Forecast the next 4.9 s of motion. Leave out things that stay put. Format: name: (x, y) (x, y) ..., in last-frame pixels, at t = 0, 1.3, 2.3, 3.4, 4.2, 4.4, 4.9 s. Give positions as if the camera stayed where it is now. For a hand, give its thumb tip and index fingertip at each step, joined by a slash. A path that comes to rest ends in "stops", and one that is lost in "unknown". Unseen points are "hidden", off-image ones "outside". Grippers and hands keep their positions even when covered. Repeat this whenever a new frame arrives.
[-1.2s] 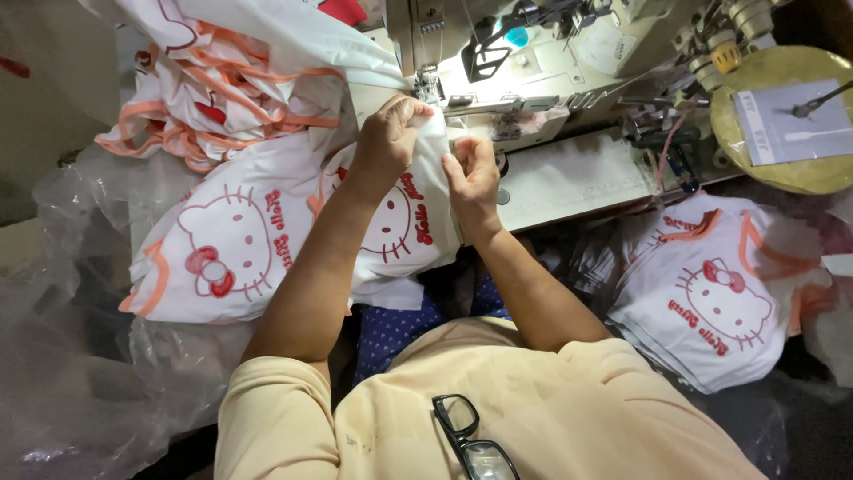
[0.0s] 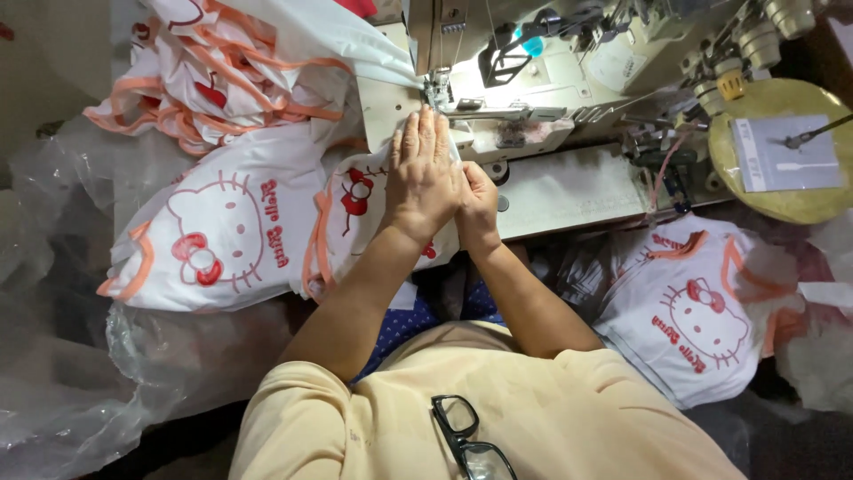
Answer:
white Hello Kitty shirt with orange trim: (380, 203) (398, 212) (386, 175) (400, 145) (382, 108) (372, 115) (360, 84)
left hand: (455, 164)/(442, 117) (352, 259)/(366, 242) (320, 206)/(324, 164) (378, 219)/(399, 189) (347, 111)/(351, 98) (433, 170)/(436, 142) (403, 116)/(412, 105)

